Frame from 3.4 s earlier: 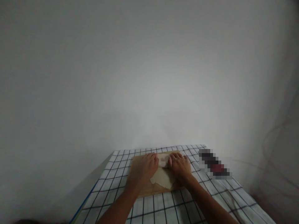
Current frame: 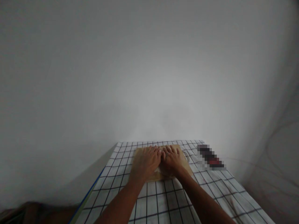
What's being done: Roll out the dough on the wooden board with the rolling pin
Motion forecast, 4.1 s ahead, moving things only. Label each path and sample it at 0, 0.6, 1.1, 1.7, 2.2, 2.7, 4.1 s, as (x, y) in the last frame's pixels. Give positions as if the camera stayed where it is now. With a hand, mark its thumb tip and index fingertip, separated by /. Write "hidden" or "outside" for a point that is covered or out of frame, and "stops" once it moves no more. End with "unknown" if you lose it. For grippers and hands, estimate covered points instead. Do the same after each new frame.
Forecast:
wooden rolling pin: (161, 162) (162, 150) (162, 151) (161, 166) (160, 171) (161, 161) (162, 154)
right hand: (163, 153)/(163, 149) (164, 139)/(165, 140) (164, 141)/(165, 142) (163, 159)/(162, 154) (162, 170)/(162, 160) (163, 153)/(163, 151) unknown

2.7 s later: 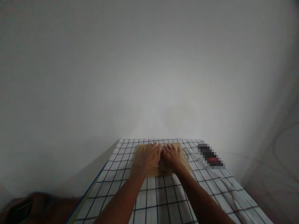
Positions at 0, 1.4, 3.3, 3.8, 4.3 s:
wooden rolling pin: (161, 157) (162, 151) stops
left hand: (160, 151)/(161, 145) (159, 145)/(159, 143) (163, 143)/(159, 145) unknown

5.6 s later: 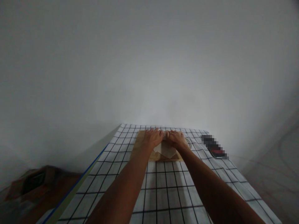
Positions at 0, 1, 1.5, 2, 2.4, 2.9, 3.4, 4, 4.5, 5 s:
wooden rolling pin: (164, 138) (164, 141) (163, 153) (164, 154) (167, 155) (171, 142) (168, 138) (171, 140) (172, 142) (170, 138)
left hand: (162, 133)/(162, 133) (161, 134)/(162, 130) (159, 149)/(162, 141) (155, 156)/(159, 151) (160, 142)/(166, 135) (167, 131)/(168, 129) (165, 127)/(164, 129) (168, 131)/(167, 130) (169, 135)/(169, 132) (167, 128)/(165, 129)
right hand: (168, 134)/(166, 135) (168, 133)/(167, 134) (167, 149)/(166, 140) (175, 159)/(173, 152) (180, 161)/(176, 156) (179, 133)/(176, 135) (174, 128)/(174, 131) (179, 134)/(176, 133) (180, 139)/(177, 136) (176, 130)/(173, 130)

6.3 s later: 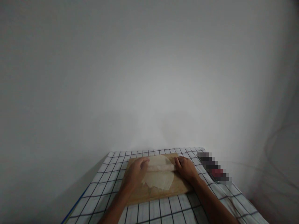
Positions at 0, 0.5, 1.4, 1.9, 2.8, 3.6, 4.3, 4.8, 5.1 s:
wooden rolling pin: (162, 168) (162, 171) (163, 176) (165, 179) (164, 177) (170, 163) stops
left hand: (147, 161)/(150, 160) (150, 163)/(151, 166) (154, 166)/(158, 164) (151, 171)/(159, 163) (151, 168)/(156, 162) (157, 179)/(167, 182) (159, 179)/(168, 182) (158, 181)/(168, 181) (159, 185)/(169, 185)
right hand: (175, 157)/(176, 164) (177, 163)/(179, 169) (177, 165)/(179, 171) (178, 174)/(178, 178) (174, 183)/(174, 176) (182, 171)/(183, 169) stops

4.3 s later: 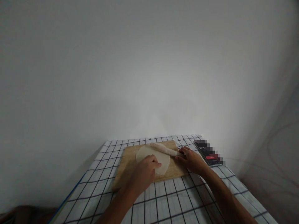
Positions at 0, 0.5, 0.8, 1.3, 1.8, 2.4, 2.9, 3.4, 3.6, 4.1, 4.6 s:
left hand: (154, 166)/(163, 168) (153, 168)/(164, 167) (154, 171)/(164, 171) (152, 170)/(163, 170) (151, 170)/(163, 164) (153, 169)/(163, 165) (155, 169)/(164, 164) (158, 171)/(163, 169) (156, 174)/(163, 168) (161, 178)/(165, 171) (163, 181)/(168, 169)

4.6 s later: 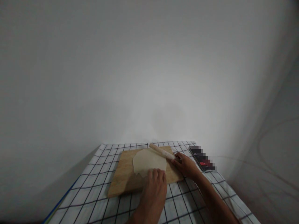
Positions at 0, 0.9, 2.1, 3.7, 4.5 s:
wooden rolling pin: (164, 153) (153, 167) (168, 150) stops
left hand: (159, 185)/(165, 174) (129, 158)/(136, 153) (144, 151)/(147, 148) unknown
right hand: (173, 160)/(174, 158) (168, 172)/(169, 172) (176, 156)/(177, 158) stops

